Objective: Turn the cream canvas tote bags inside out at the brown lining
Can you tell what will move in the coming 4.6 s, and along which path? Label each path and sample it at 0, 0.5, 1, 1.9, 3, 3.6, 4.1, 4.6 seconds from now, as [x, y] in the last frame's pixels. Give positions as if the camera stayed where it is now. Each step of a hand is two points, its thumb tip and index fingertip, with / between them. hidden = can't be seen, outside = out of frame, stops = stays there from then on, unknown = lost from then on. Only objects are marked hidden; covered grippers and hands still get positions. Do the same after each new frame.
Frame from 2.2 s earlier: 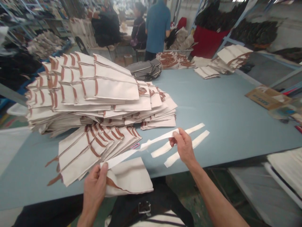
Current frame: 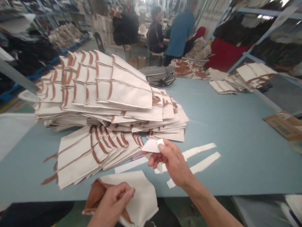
cream canvas tote bag with brown lining: [130, 199] outside outside outside outside outside outside outside
white fabric strip: [155, 149] [106, 224] outside outside outside outside outside outside
left hand: [135, 187]/[127, 202] outside/[141, 222] outside outside outside outside [159, 226]/outside [156, 216]/outside
right hand: [156, 144]/[148, 151] outside outside outside outside outside [168, 225]/outside [166, 217]/[165, 226]

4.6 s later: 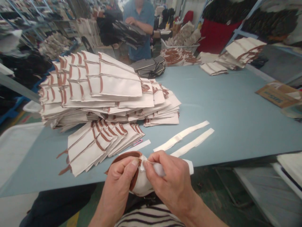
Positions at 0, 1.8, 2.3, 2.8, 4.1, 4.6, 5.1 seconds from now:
cream canvas tote bag with brown lining: [141, 178] [135, 181] [135, 189] [135, 200] [140, 180] [141, 175] [135, 177]
white fabric strip: [160, 169] [149, 188] [146, 194] [141, 201] [153, 208] [150, 198] [154, 194]
left hand: [140, 158]/[135, 178] [137, 177]/[139, 187] unknown
right hand: [147, 158]/[149, 166] [137, 177]/[148, 179] unknown

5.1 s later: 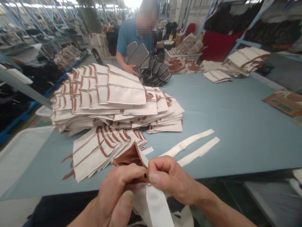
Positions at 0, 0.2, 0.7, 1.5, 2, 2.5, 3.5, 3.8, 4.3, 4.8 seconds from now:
cream canvas tote bag with brown lining: [141, 188] [142, 195] [136, 204] [147, 211] [147, 217] [148, 213] [145, 195] [144, 194] [149, 187] [159, 191]
white fabric strip: [159, 207] [163, 213] [153, 224] outside outside outside outside outside [176, 167] [183, 158]
left hand: [130, 194]/[145, 175] [144, 178]/[143, 199] [137, 184]/[129, 204] [140, 205]/[137, 218] [145, 212]/[147, 222] [144, 202]/[143, 214] unknown
right hand: [149, 180]/[159, 186] [146, 191]/[163, 191] [146, 197]/[158, 205] [150, 188]/[164, 214] [155, 203]/[158, 214] [147, 196]/[169, 208] [158, 213]/outside [160, 200]/[157, 211] [164, 146]/[163, 159] [168, 149]/[168, 152]

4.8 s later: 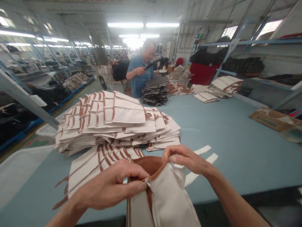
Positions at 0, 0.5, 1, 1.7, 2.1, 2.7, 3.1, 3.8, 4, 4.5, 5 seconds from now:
cream canvas tote bag with brown lining: [159, 197] [160, 209] [161, 216] [153, 213] [151, 220] outside [153, 224] [151, 226] outside outside outside
white fabric strip: [178, 168] hidden hidden hidden hidden hidden [164, 190] [160, 183] hidden hidden hidden
left hand: [148, 182]/[151, 192] [148, 177]/[142, 190] [149, 181]/[146, 190] [147, 184]/[145, 197] [142, 188]/[142, 203] [145, 190]/[141, 203] [146, 190]/[144, 205] [142, 191]/[141, 206] [140, 193]/[139, 211] [133, 200]/[130, 215] [131, 197]/[137, 206]
right hand: [165, 160]/[166, 164] [152, 177]/[154, 179] [156, 179]/[159, 185] [154, 177]/[152, 185] [152, 177]/[151, 189] [147, 189]/[150, 195] [150, 190]/[151, 195] [145, 187]/[146, 184] [143, 190]/[139, 190] [146, 201]/[149, 205] [147, 196]/[149, 203]

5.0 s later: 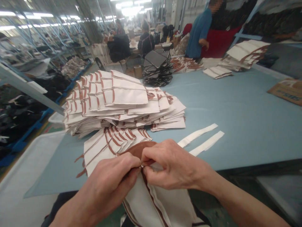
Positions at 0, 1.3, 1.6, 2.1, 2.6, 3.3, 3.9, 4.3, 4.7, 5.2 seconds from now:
cream canvas tote bag with brown lining: [156, 199] [152, 183] [155, 181] [145, 163] [141, 171] [155, 184] [147, 177] [147, 177] [136, 178] [142, 184]
left hand: [134, 168]/[140, 175] [148, 171]/[137, 186] [155, 172]/[144, 191] [144, 175]/[139, 190] unknown
right hand: [150, 167]/[151, 172] [152, 171]/[153, 180] [159, 171]/[161, 181] [137, 175]/[152, 182] [149, 182]/[167, 183] [147, 183]/[173, 180] [164, 145]/[172, 157] [160, 144]/[164, 155] [132, 165]/[145, 161] [143, 163]/[151, 167]

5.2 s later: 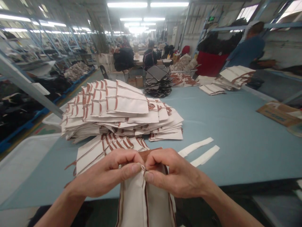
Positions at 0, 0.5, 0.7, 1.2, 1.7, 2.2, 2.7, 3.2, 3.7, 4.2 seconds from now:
cream canvas tote bag with brown lining: [145, 197] [141, 197] [144, 197] [151, 194] [151, 193] [153, 194] [151, 196] [153, 197] [155, 197] [153, 200]
left hand: [142, 166]/[136, 179] [140, 160]/[132, 178] [140, 158]/[135, 172] [136, 171]/[136, 183] [143, 169]/[139, 180] [145, 168]/[144, 180] [145, 170]/[146, 184] [146, 170]/[147, 185] [147, 174]/[146, 189] [145, 174]/[145, 189]
right hand: [146, 175]/[154, 179] [146, 169]/[149, 173] [146, 168]/[152, 175] [146, 170]/[148, 174] [147, 169]/[148, 177] [152, 165]/[152, 168] [152, 165]/[150, 172] [156, 160]/[156, 173] [158, 163]/[157, 168] [152, 177]/[158, 170]

